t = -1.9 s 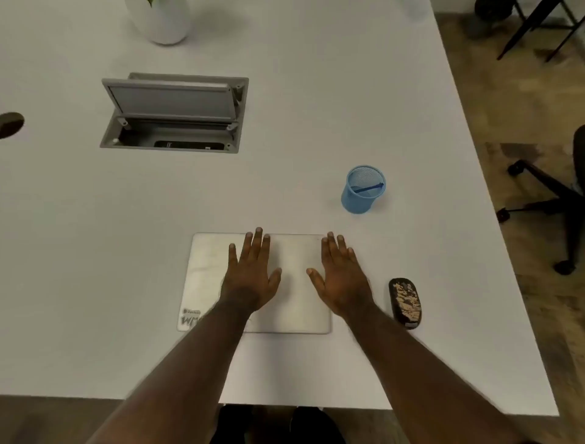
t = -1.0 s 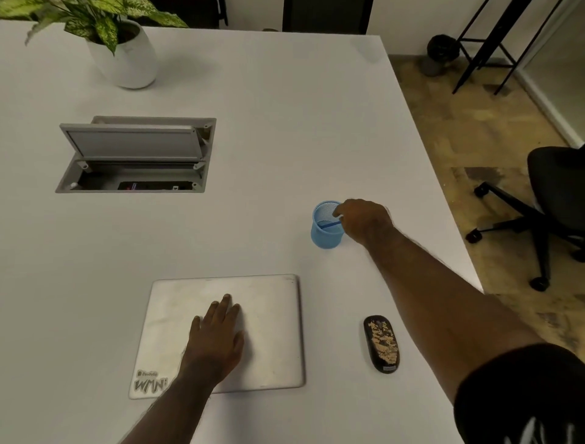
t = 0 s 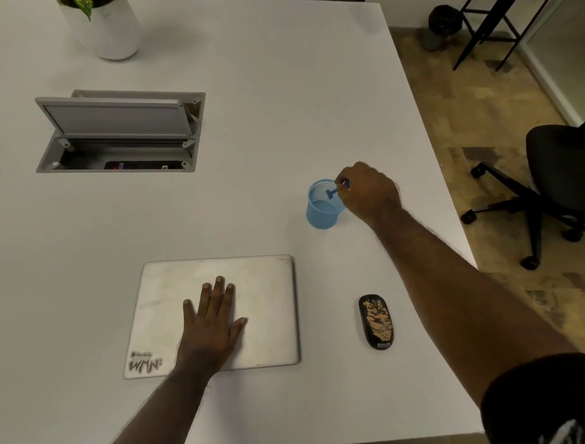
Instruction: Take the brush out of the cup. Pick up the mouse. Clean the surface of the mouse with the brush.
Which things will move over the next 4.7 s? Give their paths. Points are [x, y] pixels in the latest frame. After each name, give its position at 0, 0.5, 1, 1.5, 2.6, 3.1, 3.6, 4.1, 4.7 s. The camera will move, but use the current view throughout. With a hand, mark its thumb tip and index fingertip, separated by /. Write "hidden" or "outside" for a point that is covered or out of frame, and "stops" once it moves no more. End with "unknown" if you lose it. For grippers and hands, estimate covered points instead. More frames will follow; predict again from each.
small blue brush: [337, 189] [417, 269] [420, 337] [408, 337] [424, 362] outside outside outside outside
black computer mouse: [376, 321] [376, 321] [376, 321] [376, 321] [388, 340] [421, 404] outside outside outside
left hand: [242, 320]/[228, 290] [241, 319]/[227, 290] [242, 318]/[228, 289] [241, 318]/[228, 291] [359, 352]/[355, 330] [400, 390]/[423, 394] outside outside outside
right hand: [343, 182]/[342, 183] [430, 283]/[422, 269] [415, 352]/[402, 343] [370, 341]/[397, 337] [369, 360]/[413, 349] [401, 434]/[464, 423] outside outside outside

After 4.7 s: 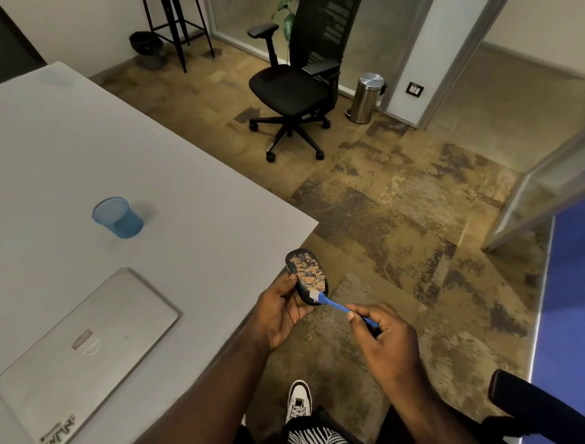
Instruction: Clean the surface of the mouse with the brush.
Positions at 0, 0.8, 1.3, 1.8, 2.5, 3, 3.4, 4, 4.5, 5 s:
small blue brush: [340, 308] [375, 298] [372, 304] [376, 301] [384, 284] [382, 281] [370, 284] [382, 275] [382, 274] [388, 281]
black computer mouse: [307, 276] [326, 275] [332, 276] [334, 273] [340, 271] [343, 273] [345, 275] [346, 278] stops
left hand: [297, 278]/[310, 271] [315, 276]/[327, 271] [319, 277]/[332, 273] [321, 274]/[333, 270] [326, 272]/[340, 267] [329, 273]/[342, 269] [331, 274]/[346, 271] [332, 278]/[345, 272] [337, 282]/[352, 274] [333, 281]/[346, 272]
right hand: [352, 316]/[347, 307] [386, 306]/[382, 296] [383, 312]/[379, 301] [387, 308]/[383, 297] [393, 291]/[391, 281] [391, 289]/[389, 279] [378, 289]/[375, 279] [390, 280]/[386, 271] [389, 277]/[385, 269] [396, 286]/[392, 276]

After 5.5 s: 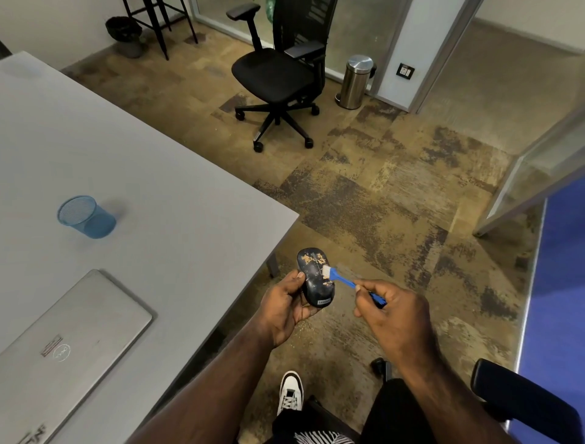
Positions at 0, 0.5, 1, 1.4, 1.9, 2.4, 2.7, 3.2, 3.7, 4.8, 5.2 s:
small blue brush: [351, 285] [347, 291] [356, 287] [352, 298] [362, 287] [358, 276] [334, 277] [353, 266] [357, 266] [350, 294] [351, 304]
black computer mouse: [316, 276] [313, 273] [311, 272] [312, 270] [311, 270] [312, 271] [316, 273] [316, 277] [314, 275] [305, 270] [304, 270]
left hand: [303, 278]/[318, 269] [300, 274]/[315, 268] [298, 273]/[312, 266] [297, 270]/[313, 265] [296, 271]/[311, 266] [297, 272]/[311, 266] [301, 273]/[317, 267] [302, 277]/[317, 269] [298, 274]/[314, 266] [289, 270]/[306, 265] [288, 270]/[304, 264]
right hand: [359, 291]/[355, 280] [357, 296]/[351, 287] [364, 292]/[358, 283] [362, 304]/[356, 295] [369, 292]/[364, 282] [370, 284]/[362, 276] [346, 279]/[340, 271] [362, 265]/[358, 262] [370, 269]/[362, 264] [366, 302]/[355, 288] [365, 313]/[356, 299]

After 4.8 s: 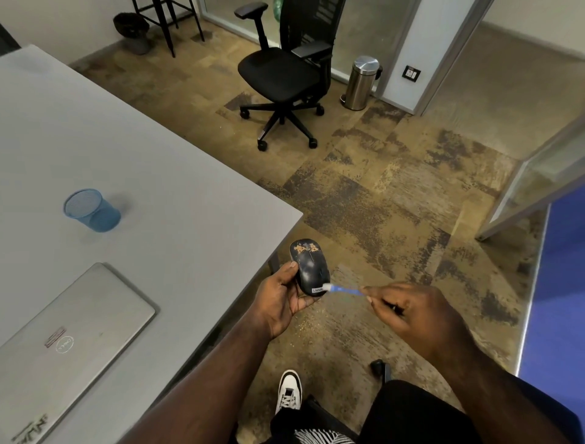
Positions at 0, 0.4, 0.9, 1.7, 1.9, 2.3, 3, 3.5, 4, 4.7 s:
small blue brush: [356, 292] [356, 303] [358, 294] [343, 287] [340, 268] [335, 251] [337, 244] [342, 244] [344, 244] [341, 253]
black computer mouse: [310, 267] [308, 267] [305, 265] [314, 267] [318, 271] [324, 278] stops
left hand: [294, 267]/[311, 263] [293, 268]/[309, 262] [289, 266]/[307, 260] [297, 266]/[316, 263] [303, 270]/[320, 266] [308, 276]/[325, 270] stops
right hand: [371, 300]/[361, 286] [370, 311]/[361, 297] [371, 302]/[365, 290] [354, 294]/[348, 283] [353, 272]/[345, 264] [346, 247]/[342, 243] [344, 237]/[339, 237] [352, 237]/[348, 238] [350, 239]/[349, 243] [346, 246]/[343, 246]

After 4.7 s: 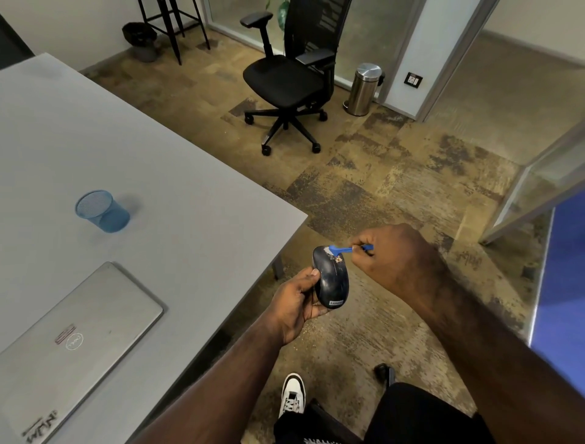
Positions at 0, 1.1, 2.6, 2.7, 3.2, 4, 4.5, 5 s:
small blue brush: [347, 250] [354, 250] [371, 256] [365, 268] [359, 258] [361, 260] [363, 268] [364, 269]
black computer mouse: [331, 276] [327, 277] [324, 276] [323, 275] [326, 274] [321, 271] [314, 263] [312, 262]
left hand: [319, 275]/[334, 268] [313, 275]/[328, 271] [309, 275]/[326, 269] [307, 274]/[325, 268] [308, 274]/[326, 268] [306, 268]/[322, 265] [300, 262]/[314, 256] [298, 259]/[312, 254]
right hand: [352, 243]/[349, 244] [364, 246]/[359, 244] [382, 248]/[377, 249] [375, 259]/[370, 262] [372, 260]/[362, 255] [375, 259]/[365, 253] [377, 272]/[367, 262] [378, 276]/[369, 264]

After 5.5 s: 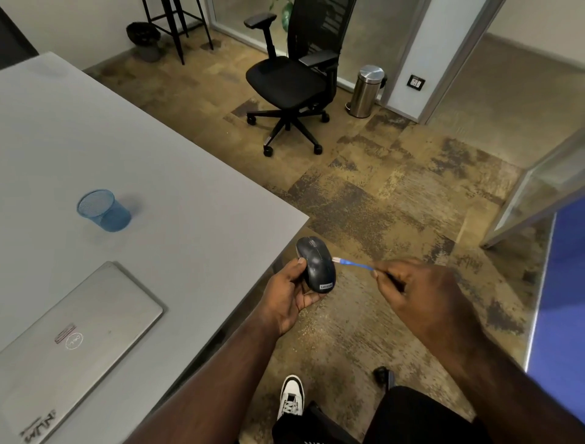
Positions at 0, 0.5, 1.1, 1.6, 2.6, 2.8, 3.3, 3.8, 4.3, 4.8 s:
small blue brush: [364, 265] [354, 246] [350, 245] [368, 239] [358, 250] [366, 241] [357, 254] [356, 251] [349, 265] [351, 277]
black computer mouse: [316, 265] [329, 272] [334, 277] [334, 278] [331, 277] [332, 278] [331, 277] [334, 279] [331, 274] [325, 271]
left hand: [304, 262]/[318, 257] [317, 268]/[331, 264] [321, 274]/[336, 267] [322, 275]/[336, 269] [317, 275]/[332, 269] [318, 275]/[334, 270] [317, 274]/[333, 269] [320, 276]/[335, 271] [316, 272]/[333, 267] [312, 270]/[327, 265]
right hand: [377, 274]/[370, 263] [367, 242]/[360, 241] [363, 239]/[359, 240] [378, 230]/[375, 236] [372, 244]/[366, 244] [380, 236]/[375, 237] [370, 248]/[366, 248] [367, 246]/[363, 245] [362, 261]/[354, 258] [364, 279]/[355, 273]

